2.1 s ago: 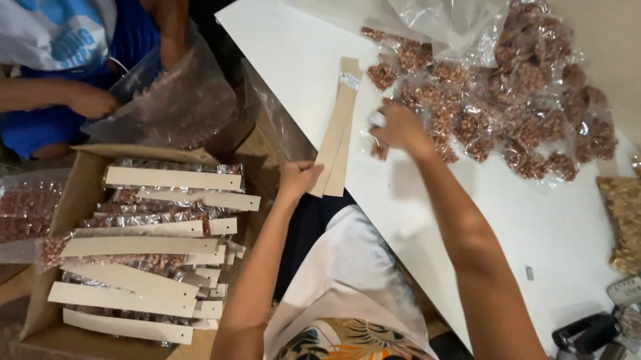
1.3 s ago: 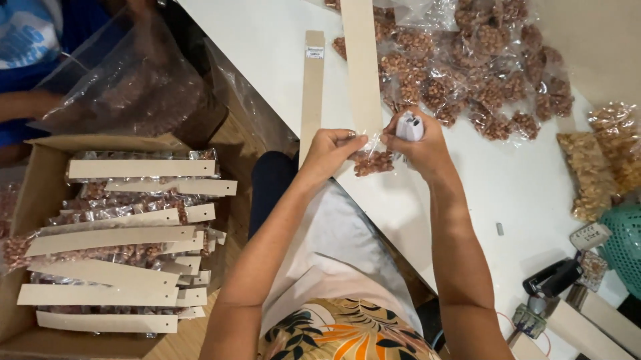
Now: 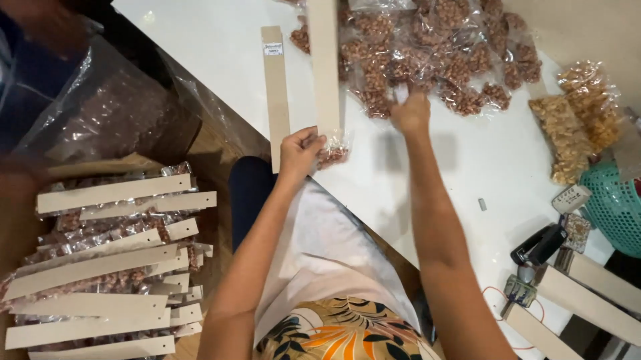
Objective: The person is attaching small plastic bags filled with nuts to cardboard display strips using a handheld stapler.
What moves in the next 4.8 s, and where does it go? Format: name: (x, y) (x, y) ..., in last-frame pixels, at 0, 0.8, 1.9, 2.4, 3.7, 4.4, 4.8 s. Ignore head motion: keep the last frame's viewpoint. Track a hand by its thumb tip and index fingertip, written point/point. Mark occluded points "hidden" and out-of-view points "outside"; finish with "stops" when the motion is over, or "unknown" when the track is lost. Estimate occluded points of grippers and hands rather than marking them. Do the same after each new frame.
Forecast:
white handheld stapler: (402, 94) (391, 133) (417, 158) (382, 123) (441, 94) (378, 117) (387, 107)
labelled cardboard strip: (324, 65) (308, 73) (314, 75) (334, 69) (318, 74) (350, 68) (341, 75)
small bag of nuts: (332, 153) (344, 152) (334, 153) hidden hidden hidden hidden
small bag of nuts: hidden (360, 127) (389, 165) (352, 159) (352, 169) hidden hidden
left hand: (322, 139)/(319, 132) (325, 142)/(330, 136) (321, 140)/(320, 133) (342, 140)/(343, 139) (335, 152)/(335, 145) (349, 143)/(357, 146) (345, 141)/(347, 148)
right hand: (384, 103)/(398, 96) (366, 139)/(375, 125) (400, 167)/(400, 155) (361, 141)/(364, 118) (428, 99)/(448, 85) (364, 138)/(373, 113) (379, 87)/(380, 86)

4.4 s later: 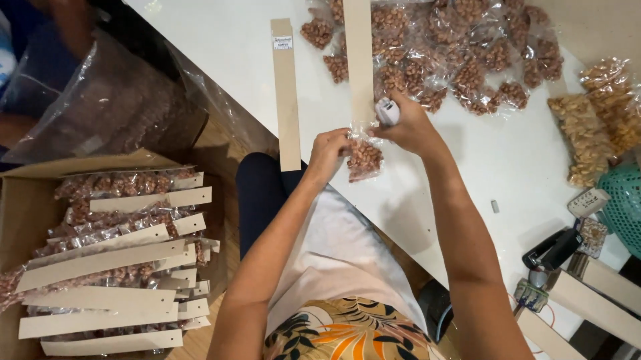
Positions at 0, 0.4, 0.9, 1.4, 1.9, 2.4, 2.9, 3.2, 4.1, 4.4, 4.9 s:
white handheld stapler: (388, 112) (398, 103) (398, 92) (440, 109) (395, 141) (403, 111) (392, 112) (468, 129) (401, 111) (392, 110) (411, 77)
labelled cardboard strip: (360, 60) (350, 68) (381, 67) (347, 81) (349, 81) (369, 86) (375, 89) (348, 103) (359, 106) (376, 104) (341, 111)
small bag of nuts: (364, 156) (365, 158) (371, 157) (366, 164) (370, 175) hidden hidden hidden hidden hidden hidden
small bag of nuts: hidden hidden hidden (428, 123) (363, 150) (374, 156) (373, 161) (364, 163) hidden hidden hidden
small bag of nuts: hidden hidden hidden hidden (449, 115) (449, 115) (449, 115) (449, 115) (368, 156) (377, 157) (358, 158)
left hand: (357, 139)/(364, 142) (352, 136)/(354, 144) (362, 139)/(359, 155) (351, 140)/(353, 136) (349, 135)/(356, 133) (361, 140)/(366, 148) (360, 147)/(367, 146) (350, 140)/(352, 139) (358, 139)/(361, 141) (365, 142)/(372, 147) (343, 142)/(341, 154)
right hand: (372, 134)/(382, 108) (390, 81)/(391, 80) (397, 70)/(386, 79) (426, 128)/(443, 102) (373, 150)/(381, 151) (422, 75)/(408, 87) (394, 80)/(385, 87) (452, 127)/(465, 132) (386, 105)/(388, 105) (399, 74)/(379, 82) (388, 88)/(404, 78)

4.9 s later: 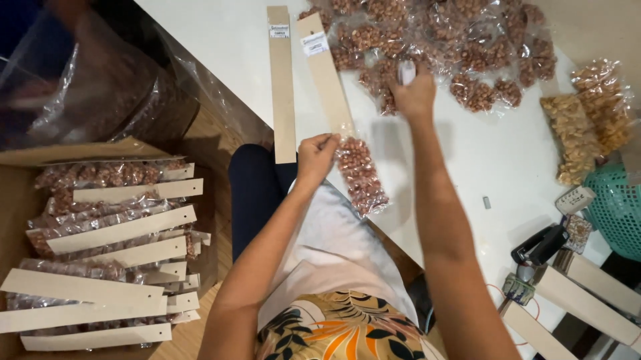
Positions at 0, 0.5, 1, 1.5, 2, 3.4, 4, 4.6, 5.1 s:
white handheld stapler: (407, 73) (413, 129) (413, 110) (403, 89) (462, 129) (409, 95) (407, 95) (400, 96) (439, 105)
labelled cardboard strip: (337, 105) (342, 109) (356, 103) (373, 108) (356, 126) (376, 130) (376, 131) (373, 132) (362, 144)
small bag of nuts: hidden (378, 136) (362, 145) (371, 153) (363, 149) hidden hidden hidden hidden
small bag of nuts: hidden hidden hidden (438, 128) (434, 130) (385, 148) (384, 146) (377, 149) (365, 150)
left hand: (338, 137)/(335, 149) (330, 117)/(339, 128) (352, 127)/(356, 128) (359, 136)/(366, 136) (348, 135)/(352, 136) (366, 131)/(360, 153) (365, 133)/(357, 153) (365, 134)/(365, 147) (346, 129)/(349, 131)
right hand: (384, 83)/(400, 74) (390, 137)/(393, 131) (406, 95)/(406, 97) (404, 60)/(388, 65) (446, 135)/(454, 130) (431, 54)/(408, 75) (437, 58)/(403, 66) (410, 65)/(393, 72) (432, 111)/(439, 108)

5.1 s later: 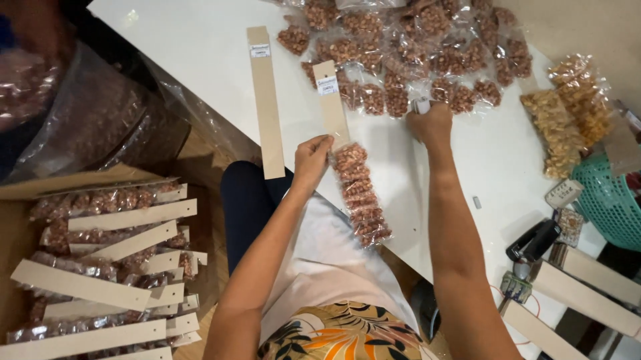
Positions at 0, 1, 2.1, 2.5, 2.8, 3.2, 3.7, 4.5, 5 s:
white handheld stapler: (422, 107) (384, 113) (387, 81) (395, 124) (391, 120) (407, 112) (380, 124) (379, 99) (435, 101)
labelled cardboard strip: (348, 152) (357, 150) (347, 166) (349, 164) (351, 166) (354, 166) (359, 164) (364, 175) (359, 178)
small bag of nuts: hidden (355, 149) (344, 159) (342, 157) (344, 157) (345, 158) hidden hidden hidden
small bag of nuts: hidden hidden hidden hidden hidden (365, 131) (352, 145) (362, 154) (352, 156)
left hand: (331, 138)/(335, 139) (343, 133)/(348, 129) (325, 141)/(331, 142) (325, 139)/(327, 137) (323, 137)/(323, 134) (325, 134)/(329, 130) (337, 128)/(342, 129) (349, 138)/(352, 136) (333, 132)/(336, 127)
right hand: (415, 114)/(422, 110) (361, 125)/(365, 110) (365, 88)/(381, 80) (389, 137)/(395, 114) (386, 126)/(392, 109) (381, 121)/(384, 113) (357, 127)/(365, 120) (375, 73)/(376, 76) (406, 111)/(414, 103)

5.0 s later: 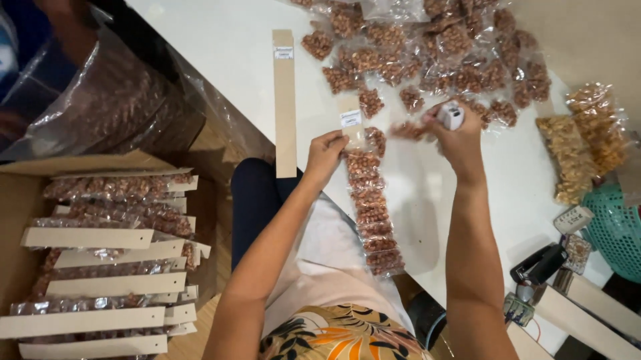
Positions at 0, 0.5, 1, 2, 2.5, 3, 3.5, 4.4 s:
white handheld stapler: (450, 116) (396, 124) (401, 111) (425, 171) (402, 129) (367, 124) (364, 140) (378, 136)
labelled cardboard strip: (367, 186) (372, 185) (378, 185) (109, 205) stops
labelled cardboard strip: (285, 104) (285, 104) (285, 104) (285, 104) (286, 104) (284, 108) (300, 83) (323, 76)
small bag of nuts: (408, 131) (368, 151) (381, 157) hidden hidden hidden hidden hidden
small bag of nuts: hidden hidden hidden (376, 139) (376, 139) (377, 148) (341, 177) (353, 165)
left hand: (347, 138)/(350, 133) (356, 134)/(362, 139) (374, 143)/(376, 143) (140, 223)/(84, 195) (292, 159)/(287, 160) (288, 164)/(281, 160) (311, 140)/(307, 137) (339, 144)/(338, 139)
right hand: (421, 123)/(429, 116) (368, 133)/(378, 121) (421, 72)/(402, 91) (431, 139)/(426, 151) (382, 136)/(397, 127) (361, 143)/(366, 120) (343, 159)/(342, 150) (353, 148)/(359, 130)

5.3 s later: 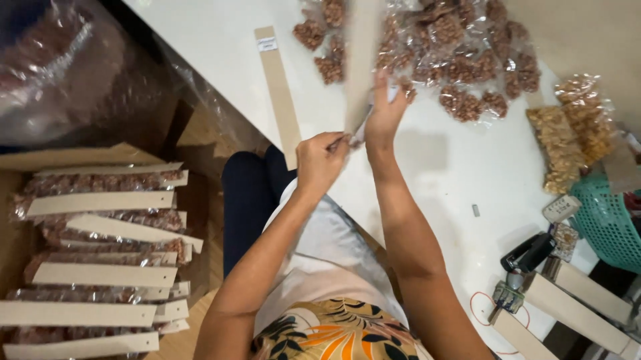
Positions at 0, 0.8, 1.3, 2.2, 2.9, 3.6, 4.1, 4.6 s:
white handheld stapler: (376, 112) (375, 115) (402, 105) (397, 95) (391, 102) (384, 98) (376, 106) (437, 116)
labelled cardboard strip: (361, 60) (327, 56) (343, 52) (306, 67) (310, 62) (359, 60) (372, 68) (342, 83)
small bag of nuts: hidden (347, 146) (354, 146) (339, 161) (336, 156) hidden hidden hidden
small bag of nuts: hidden hidden hidden hidden (352, 133) (356, 145) (361, 152) (351, 162)
left hand: (346, 139)/(345, 135) (327, 132)/(331, 126) (342, 125)/(343, 125) (323, 137)/(320, 129) (321, 125)/(323, 118) (346, 127)/(348, 126) (351, 135)/(353, 132) (338, 140)/(338, 138)
right hand: (379, 73)/(379, 77) (355, 129)/(358, 119) (405, 84)/(395, 91) (379, 98)/(393, 95) (366, 118)/(369, 101) (396, 57)/(386, 77) (384, 66)/(379, 76) (428, 121)/(440, 110)

